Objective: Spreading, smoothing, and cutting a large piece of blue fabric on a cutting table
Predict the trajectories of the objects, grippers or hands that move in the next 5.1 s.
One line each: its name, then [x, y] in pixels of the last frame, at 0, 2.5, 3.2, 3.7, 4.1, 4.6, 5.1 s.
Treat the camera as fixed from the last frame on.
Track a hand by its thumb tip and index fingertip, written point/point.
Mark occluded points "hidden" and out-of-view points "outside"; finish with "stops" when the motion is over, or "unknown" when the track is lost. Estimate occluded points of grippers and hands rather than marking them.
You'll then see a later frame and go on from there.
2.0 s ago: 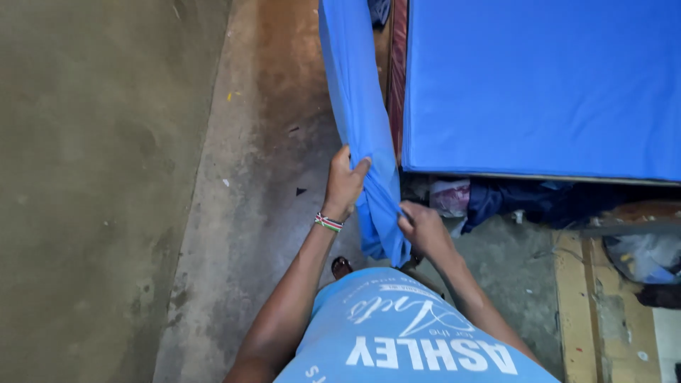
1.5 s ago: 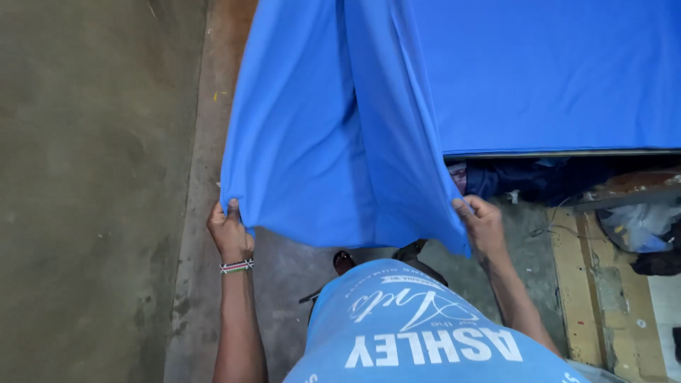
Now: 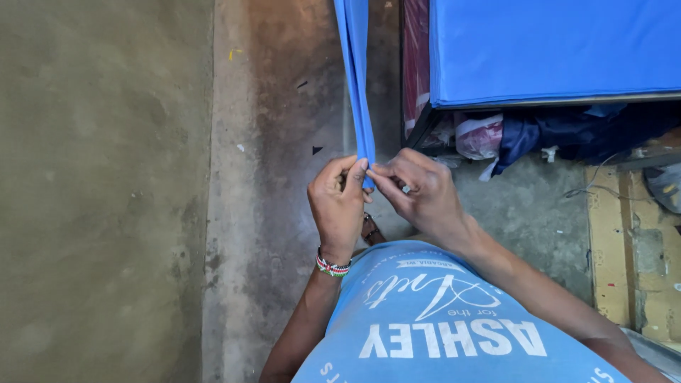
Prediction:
large blue fabric sheet: [356, 74] [254, 24] outside outside outside [569, 25] [577, 35]
left hand: [360, 162]/[365, 157] [55, 182]/[53, 182] [376, 90]/[377, 95] [414, 78]/[417, 78] [418, 85]/[419, 88] [413, 95]/[411, 98] [409, 98]/[409, 101]
right hand: [374, 174]/[372, 169] [481, 119]/[483, 123] outside outside outside outside outside

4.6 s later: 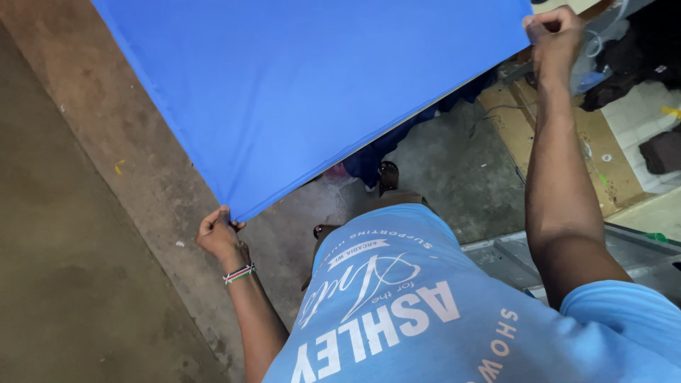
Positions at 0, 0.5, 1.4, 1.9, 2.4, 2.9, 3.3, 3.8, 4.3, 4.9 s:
large blue fabric sheet: [309, 80] [322, 83] [316, 28] [317, 25] outside outside outside outside outside outside
left hand: [224, 207]/[223, 212] [223, 210]/[224, 214] [301, 127]/[272, 106] [222, 178]/[196, 165] [220, 176]/[199, 163] [220, 168]/[198, 156] [226, 166]/[204, 161] [217, 168]/[197, 169] [216, 170]/[195, 164] [220, 174]/[197, 160]
right hand: [528, 16]/[536, 21] [526, 13]/[536, 22] outside outside outside outside outside outside outside outside

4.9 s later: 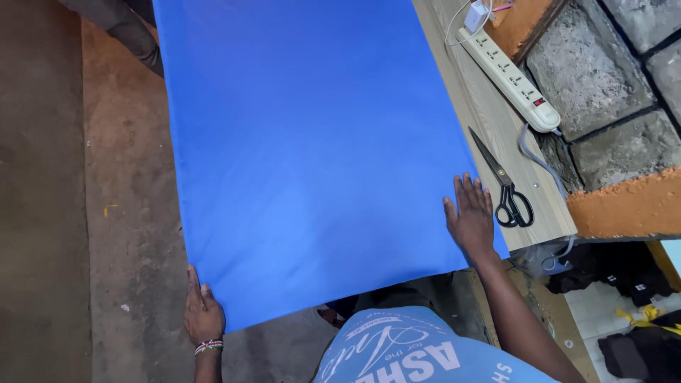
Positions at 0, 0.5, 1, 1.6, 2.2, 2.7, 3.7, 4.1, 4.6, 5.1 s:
left hand: [203, 286]/[188, 266] [205, 287]/[190, 267] [209, 295]/[207, 274] [207, 296]/[207, 274] [205, 301]/[201, 277] [213, 286]/[188, 272] [236, 284]/[221, 265] [321, 286]/[301, 255] [321, 277]/[300, 250] [320, 269]/[302, 245]
right hand: [446, 201]/[457, 177] [452, 212]/[462, 190] [453, 216]/[463, 191] [454, 216]/[464, 191] [396, 225]/[402, 204] [234, 319]/[222, 290] [404, 237]/[420, 217] [404, 240]/[419, 221] [335, 265]/[334, 238] [324, 272]/[315, 252]

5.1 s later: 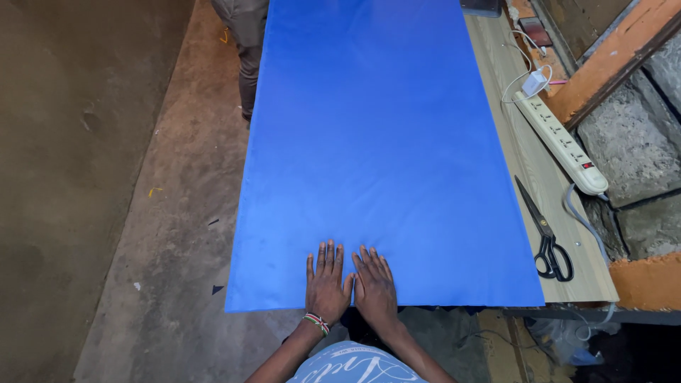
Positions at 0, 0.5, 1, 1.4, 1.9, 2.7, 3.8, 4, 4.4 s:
left hand: [353, 273]/[342, 246] [353, 274]/[341, 246] [353, 275]/[342, 247] [355, 279]/[342, 249] [353, 279]/[343, 249] [325, 275]/[328, 259] [138, 331]/[156, 299] [136, 335]/[157, 302] [136, 341]/[179, 305]
right hand: [356, 274]/[353, 254] [354, 276]/[355, 252] [352, 282]/[352, 261] [357, 275]/[349, 292] [352, 274]/[367, 306] [328, 275]/[341, 308] [193, 300]/[186, 338] [194, 294]/[188, 330] [229, 268]/[226, 293]

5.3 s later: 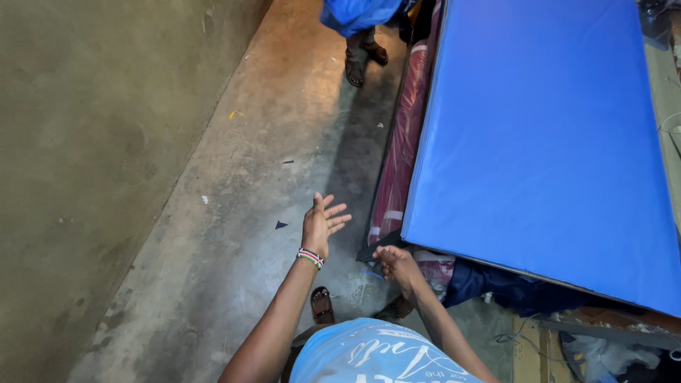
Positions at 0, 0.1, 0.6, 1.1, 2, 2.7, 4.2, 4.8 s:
large blue fabric sheet: [360, 13] [360, 13] [360, 13] [363, 154] [391, 239] [360, 237] [408, 195] [424, 229]
left hand: [314, 192]/[330, 197] [308, 178]/[324, 184] [275, 109]/[295, 108] [364, 227]/[355, 206] [272, 287]/[298, 263] [185, 238]/[204, 214] [402, 217]/[403, 214] [343, 247]/[351, 240]
right hand: [379, 248]/[376, 257] [386, 235]/[380, 242] [604, 85]/[597, 74] [360, 225]/[360, 214] [404, 298]/[397, 275] [426, 334]/[414, 321] [402, 268]/[400, 266] [442, 296]/[439, 298]

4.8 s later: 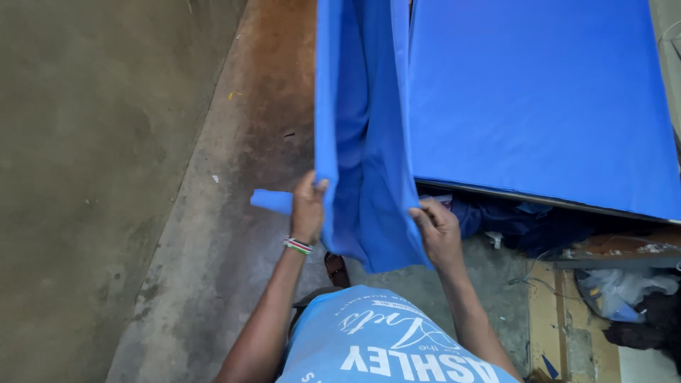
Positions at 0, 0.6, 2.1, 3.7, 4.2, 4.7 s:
large blue fabric sheet: [367, 128] [372, 132] [368, 193] [133, 195] [194, 167] [294, 111]
left hand: [324, 182]/[330, 175] [364, 194]/[365, 206] [349, 251]/[356, 249] unknown
right hand: [411, 208]/[409, 211] [369, 224]/[378, 227] [368, 271]/[361, 266] [326, 221]/[306, 227] [341, 256]/[336, 258] [462, 235]/[466, 243]

